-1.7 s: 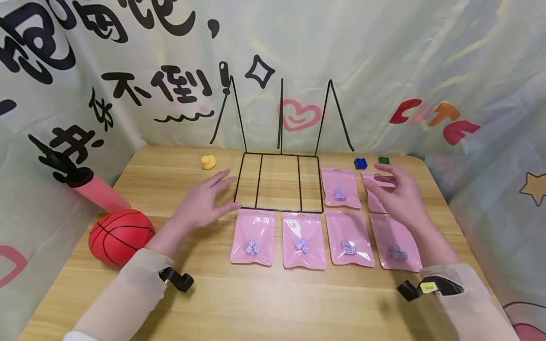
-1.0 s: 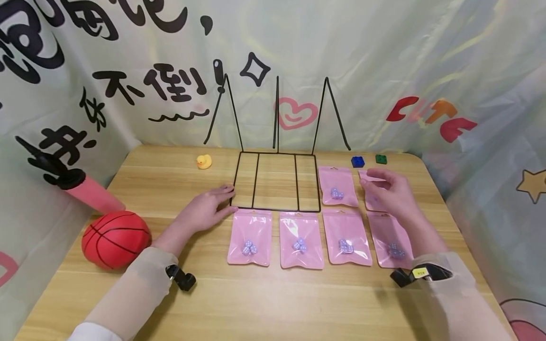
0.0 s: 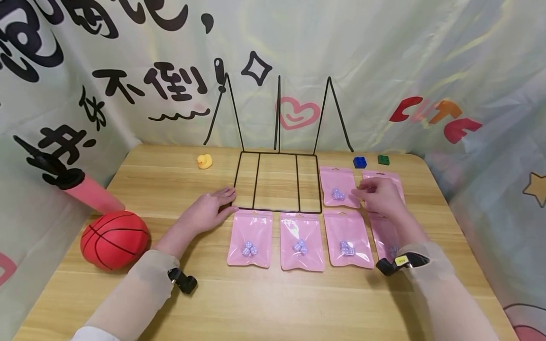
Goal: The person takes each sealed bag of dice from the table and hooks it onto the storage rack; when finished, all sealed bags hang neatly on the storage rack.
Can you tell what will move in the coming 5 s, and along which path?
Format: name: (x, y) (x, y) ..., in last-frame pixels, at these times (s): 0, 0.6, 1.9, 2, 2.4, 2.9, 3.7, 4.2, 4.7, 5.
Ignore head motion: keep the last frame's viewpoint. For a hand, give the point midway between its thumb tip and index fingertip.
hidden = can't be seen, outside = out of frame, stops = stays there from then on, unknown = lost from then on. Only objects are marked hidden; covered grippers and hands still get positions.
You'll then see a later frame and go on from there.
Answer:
pink sealed bag of dice: (339, 188) (338, 187) (339, 185) (339, 184) (346, 176) (351, 176) (347, 179) (343, 169) (338, 149) (335, 142)
right hand: (361, 189) (358, 189) (360, 190) (361, 190) (366, 184) (371, 184) (365, 189) (362, 179) (355, 161) (352, 154)

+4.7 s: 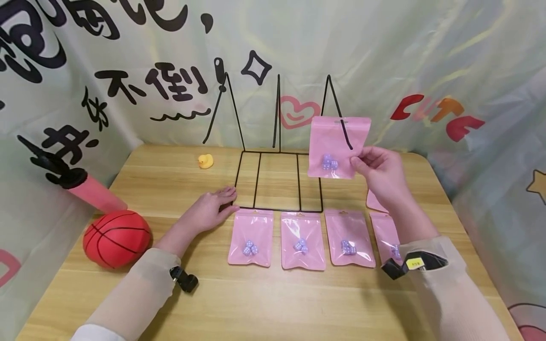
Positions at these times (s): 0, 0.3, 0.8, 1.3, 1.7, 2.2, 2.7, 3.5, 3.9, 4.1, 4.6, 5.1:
pink sealed bag of dice: (338, 148) (335, 141) (334, 133) (332, 129) stops
pink sealed bag of dice: (375, 199) (375, 199) (375, 199) (375, 199) (375, 199) (375, 199) (375, 199) (377, 193) (377, 190) (377, 189) (381, 179) (378, 178)
right hand: (355, 159) (353, 152) (353, 143) (354, 139) (366, 147) (391, 168) (409, 186) (407, 196) (405, 194) (404, 194) (405, 187) (400, 186)

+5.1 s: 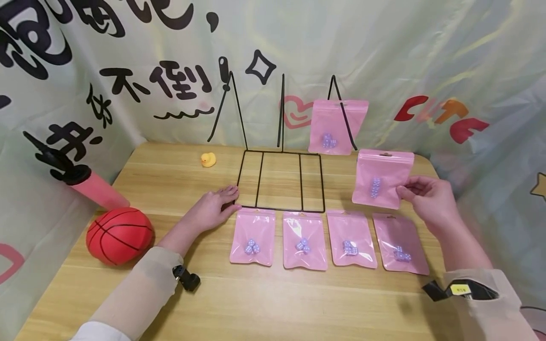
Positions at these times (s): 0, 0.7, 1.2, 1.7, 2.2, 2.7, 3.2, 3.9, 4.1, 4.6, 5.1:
pink sealed bag of dice: (382, 178) (363, 184) (355, 178) (349, 172) (344, 159) (341, 150) stops
right hand: (403, 187) (384, 192) (375, 185) (369, 180) (363, 168) (361, 159) (374, 173) (402, 211) (410, 220) (426, 239) (423, 241)

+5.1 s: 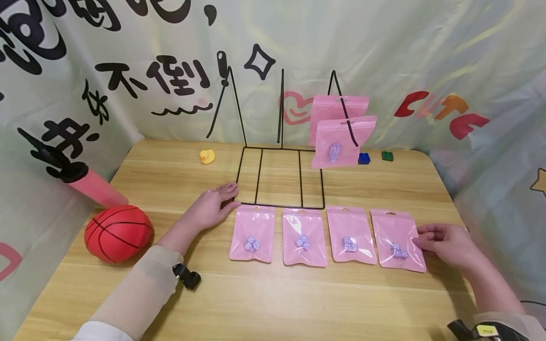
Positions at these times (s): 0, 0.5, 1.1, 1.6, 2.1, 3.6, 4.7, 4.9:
pink sealed bag of dice: (398, 241) (399, 235) (395, 222) (384, 210) (349, 198) (280, 163) (283, 131) (283, 128)
right hand: (423, 237) (424, 233) (420, 224) (408, 213) (373, 201) (306, 167) (304, 135) (305, 133)

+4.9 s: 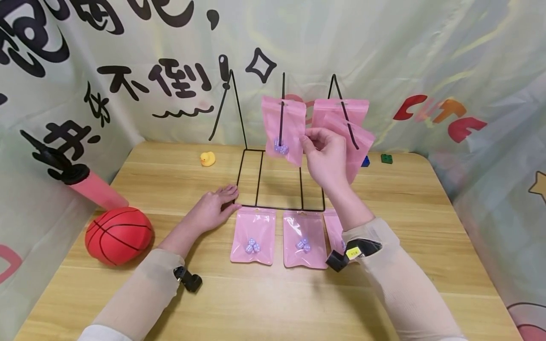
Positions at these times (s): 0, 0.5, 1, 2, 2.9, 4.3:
pink sealed bag of dice: (334, 235) (334, 235) (334, 235) (334, 235) (352, 234) (336, 200)
right hand: (306, 135) (311, 143) (319, 171) (371, 222) (372, 235) (354, 204)

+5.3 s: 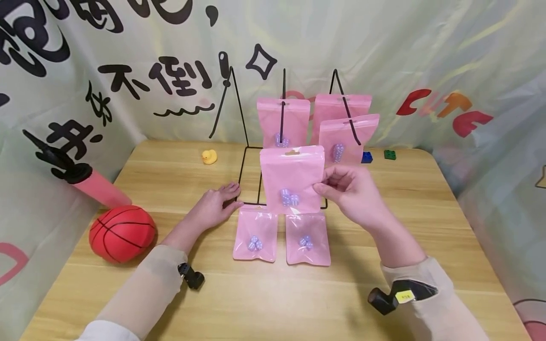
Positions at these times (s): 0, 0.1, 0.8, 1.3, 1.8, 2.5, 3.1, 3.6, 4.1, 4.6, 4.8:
pink sealed bag of dice: (293, 180) (288, 177) (281, 167) (281, 155) (282, 148) (283, 143) stops
right hand: (319, 187) (316, 185) (307, 175) (305, 164) (306, 156) (311, 160) (322, 186) (327, 196) stops

